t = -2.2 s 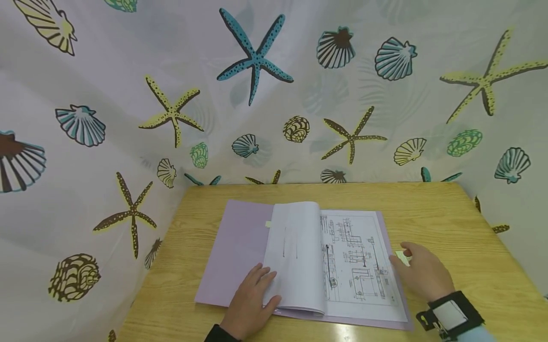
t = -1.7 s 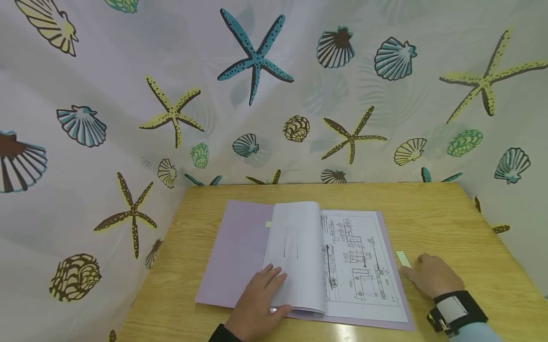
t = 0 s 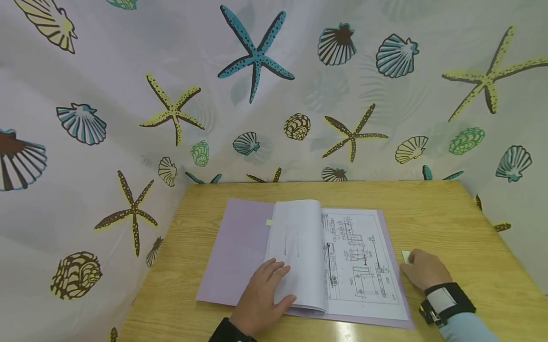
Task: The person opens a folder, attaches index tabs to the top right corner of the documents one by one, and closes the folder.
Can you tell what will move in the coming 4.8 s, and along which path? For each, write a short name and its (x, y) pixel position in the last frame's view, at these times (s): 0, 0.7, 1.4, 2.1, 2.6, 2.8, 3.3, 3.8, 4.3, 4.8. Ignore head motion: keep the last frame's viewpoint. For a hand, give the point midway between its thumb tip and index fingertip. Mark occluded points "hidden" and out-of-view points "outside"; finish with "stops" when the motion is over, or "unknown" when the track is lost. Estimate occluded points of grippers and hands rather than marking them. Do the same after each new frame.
pale yellow index tab pad: (408, 258) (408, 258) (348, 269) (327, 287) (321, 275) (320, 275) (317, 274) (318, 277) (329, 275) (336, 271)
left hand: (293, 276) (292, 276) (306, 273) (321, 280) (315, 273) (314, 273) (316, 272) (321, 274) (311, 271) (312, 271)
right hand: (404, 259) (403, 261) (344, 265) (322, 281) (325, 270) (326, 271) (325, 277) (321, 274) (321, 272) (326, 267)

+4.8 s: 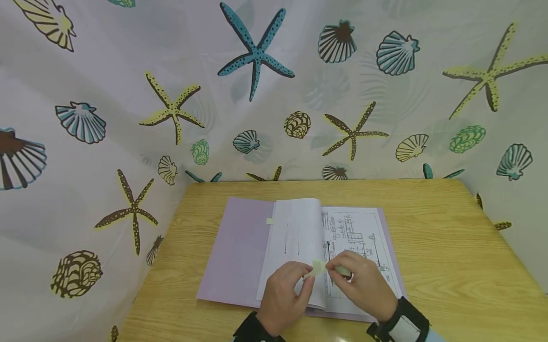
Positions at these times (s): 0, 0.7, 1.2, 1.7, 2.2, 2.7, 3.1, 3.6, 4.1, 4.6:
pale yellow index tab pad: (337, 270) (360, 263) (404, 254) (403, 256) (406, 261) stops
pale yellow index tab: (315, 269) (304, 268) (303, 269) (303, 269) (304, 270) (311, 283) (314, 270) (321, 279) (328, 288) (330, 285)
left hand: (313, 270) (300, 270) (298, 271) (298, 270) (299, 270) (312, 281) (316, 285) (319, 284) (322, 281) (321, 279)
right hand: (326, 265) (356, 260) (397, 254) (399, 258) (388, 251) (317, 283) (310, 283) (316, 283) (328, 280) (325, 277)

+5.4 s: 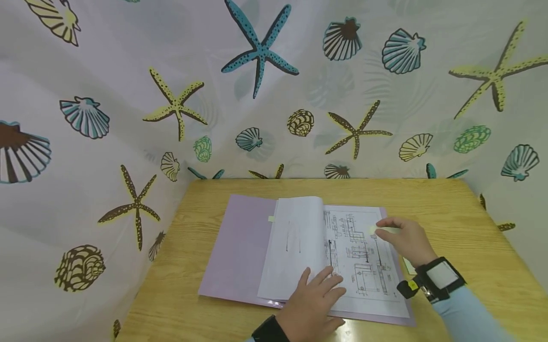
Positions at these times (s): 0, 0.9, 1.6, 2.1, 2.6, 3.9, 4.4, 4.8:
left hand: (343, 298) (344, 315) (343, 314) unknown
right hand: (372, 225) (368, 222) (368, 223) (367, 223) (367, 219) (356, 229) (357, 229) (357, 237)

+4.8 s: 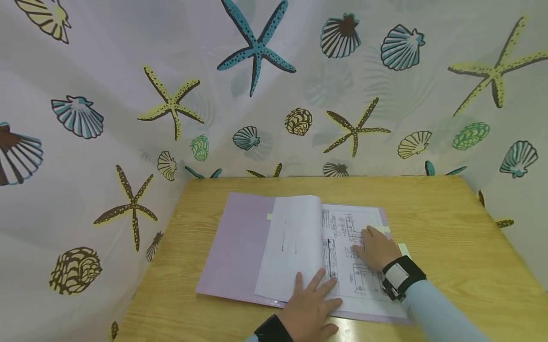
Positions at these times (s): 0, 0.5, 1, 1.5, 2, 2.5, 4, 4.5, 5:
purple folder with documents: (303, 256) (303, 256) (303, 256) (303, 256) (303, 256) (305, 256) (309, 252) (320, 251) (323, 250)
left hand: (340, 309) (289, 269) (222, 249) (213, 253) (214, 256) (211, 258) (250, 250) (289, 256) (314, 267)
right hand: (355, 235) (367, 259) (375, 265) (380, 265) (387, 262) (380, 270) (358, 266) (352, 264) (363, 256)

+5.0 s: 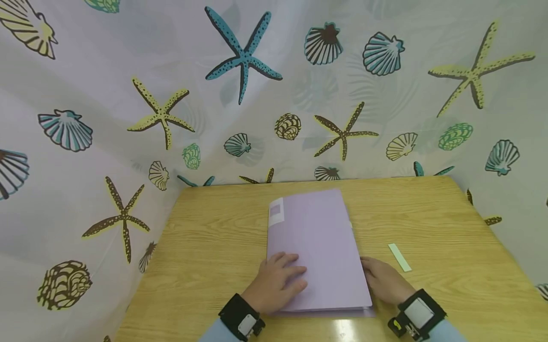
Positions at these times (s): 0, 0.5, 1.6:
right hand: (355, 258) (357, 259) (351, 217)

